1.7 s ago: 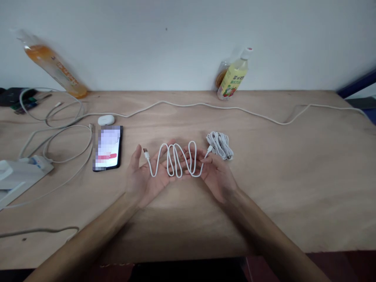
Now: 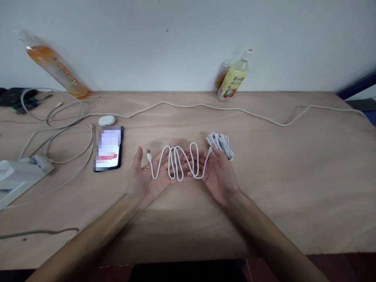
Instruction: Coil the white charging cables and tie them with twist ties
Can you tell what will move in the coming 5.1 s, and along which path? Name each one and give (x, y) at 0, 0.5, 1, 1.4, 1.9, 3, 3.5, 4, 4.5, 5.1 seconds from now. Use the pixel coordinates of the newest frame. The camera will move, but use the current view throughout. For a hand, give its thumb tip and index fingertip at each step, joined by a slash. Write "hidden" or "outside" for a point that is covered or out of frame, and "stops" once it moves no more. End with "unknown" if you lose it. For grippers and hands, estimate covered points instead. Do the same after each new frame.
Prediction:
short white USB charging cable: (179, 162) (179, 162) (176, 159) (176, 160) (176, 160) (175, 159) (191, 168) (200, 165) (196, 168) (195, 172)
left hand: (146, 142)/(179, 142) (146, 143)/(178, 142) (140, 141)/(173, 137) (141, 142)/(172, 137) (141, 142)/(175, 138) (139, 140)/(175, 138) (150, 163)/(184, 143) (166, 191)/(190, 151) (168, 156)/(166, 151) (190, 174)/(192, 172)
right hand: (206, 143)/(188, 149) (207, 144)/(190, 151) (206, 158)/(189, 150) (205, 157)/(190, 153) (203, 157)/(191, 154) (198, 150)/(189, 147) (193, 153)/(187, 150) (199, 151)/(186, 154) (197, 158)/(176, 152) (197, 155)/(176, 155)

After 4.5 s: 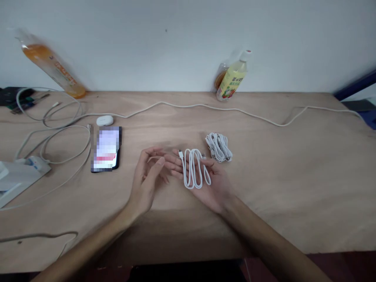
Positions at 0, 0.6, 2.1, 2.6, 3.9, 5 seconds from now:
short white USB charging cable: (194, 168) (193, 173) (180, 176) (180, 173) stops
left hand: (166, 157)/(164, 152) (188, 174)/(190, 173) (188, 175)/(193, 178) (179, 164)/(191, 163) (163, 151)/(190, 155) (167, 155)/(191, 155)
right hand: (195, 159)/(175, 153) (195, 156)/(174, 155) (189, 164)/(176, 152) (191, 155)/(177, 157) (198, 153)/(183, 153) (197, 151)/(179, 158)

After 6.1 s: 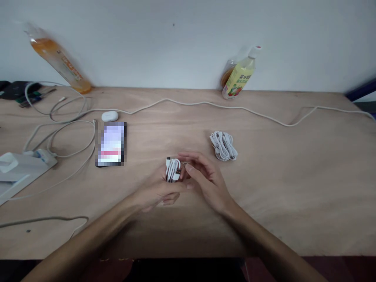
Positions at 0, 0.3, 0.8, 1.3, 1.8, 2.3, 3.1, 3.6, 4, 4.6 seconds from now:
short white USB charging cable: (173, 171) (179, 182) (178, 190) (186, 189) (188, 181) (184, 184) (191, 178) (191, 181) (192, 178) (193, 181)
left hand: (199, 190)/(185, 179) (191, 203)/(195, 197) (193, 173)/(187, 195) (189, 172)/(179, 191) (188, 170)/(179, 190) (190, 169)/(180, 190) (190, 178)/(186, 184) (191, 177)/(188, 195) (190, 180)/(193, 168) (190, 180)/(195, 189)
right hand: (185, 167)/(178, 156) (181, 183)/(173, 173) (184, 176)/(181, 184) (181, 180)/(181, 184) (188, 168)/(187, 184) (187, 172)/(187, 184) (191, 163)/(200, 183) (192, 169)/(195, 185) (195, 160)/(197, 182) (194, 167)/(196, 187)

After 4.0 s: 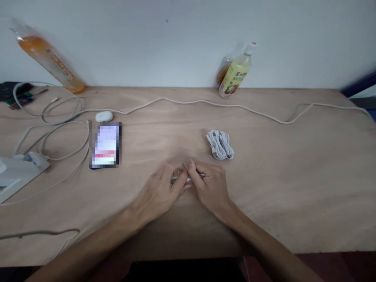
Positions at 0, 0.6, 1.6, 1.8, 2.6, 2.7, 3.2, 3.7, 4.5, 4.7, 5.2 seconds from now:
short white USB charging cable: (187, 179) (189, 182) (186, 181) (186, 181) (194, 183) (193, 182) (182, 186) (183, 184) (160, 149) (157, 147) (160, 148)
left hand: (186, 181)/(189, 168) (186, 181)/(191, 189) (182, 180)/(187, 171) (182, 181)/(191, 173) (186, 185)/(186, 189) (186, 184)/(184, 191) (188, 175)/(181, 195) (191, 180)/(178, 195) (164, 144)/(160, 162) (160, 144)/(158, 160) (163, 146)/(160, 162)
right hand: (191, 160)/(193, 183) (189, 168)/(191, 187) (191, 165)/(194, 186) (191, 164)/(195, 187) (191, 170)/(195, 188) (191, 168)/(194, 187) (188, 169)/(194, 189) (185, 167)/(192, 187) (187, 162)/(185, 163) (176, 167)/(180, 172) (182, 166)/(179, 169)

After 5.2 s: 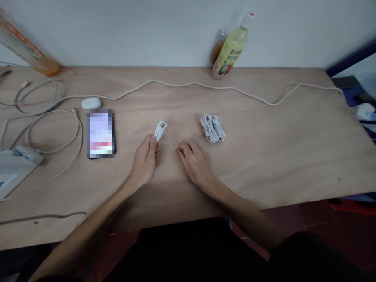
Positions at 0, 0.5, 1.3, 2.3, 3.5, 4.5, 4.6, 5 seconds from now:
short white USB charging cable: (157, 136) (170, 145) (170, 145) (171, 145) (174, 147) stops
thin white twist tie: (175, 144) (175, 150) (173, 148) (173, 150) (176, 153) stops
left hand: (160, 134)/(158, 149) (168, 149)/(168, 157) (167, 148)/(168, 158) (176, 142)/(166, 159) (170, 148)/(168, 160) (172, 148)/(171, 160) (173, 149)/(171, 161) (177, 146)/(173, 161)
right hand: (178, 151)/(176, 154) (182, 148)/(180, 153) (179, 149)/(177, 152) (181, 149)/(178, 146) (175, 151)/(175, 151) (177, 148)/(176, 151) (176, 148)/(178, 152) (177, 149)/(179, 152)

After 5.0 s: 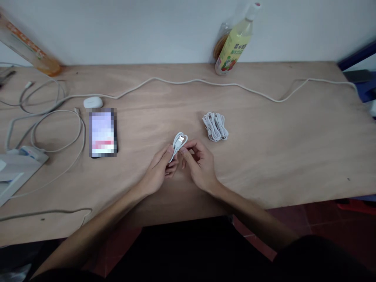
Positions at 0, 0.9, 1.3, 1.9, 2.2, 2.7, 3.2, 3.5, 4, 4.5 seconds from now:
short white USB charging cable: (176, 148) (176, 152) (175, 151) (173, 150) (173, 149) (174, 148) (176, 149) (178, 149) (178, 151) (182, 158)
left hand: (178, 145)/(174, 161) (178, 147)/(184, 148) (177, 147)/(182, 145) (174, 146)/(179, 140) (173, 147)/(178, 140) (173, 149)/(175, 137) (174, 152)/(176, 136) (176, 153)/(178, 137) (177, 156)/(178, 134) (176, 158)/(192, 147)
right hand: (178, 148)/(180, 151) (182, 152)/(176, 155) (179, 153)/(175, 153) (176, 152)/(176, 150) (174, 151)/(177, 150) (175, 149)/(176, 151) (177, 149)/(176, 154) (177, 148)/(176, 158) (179, 146)/(182, 157) (179, 147)/(192, 157)

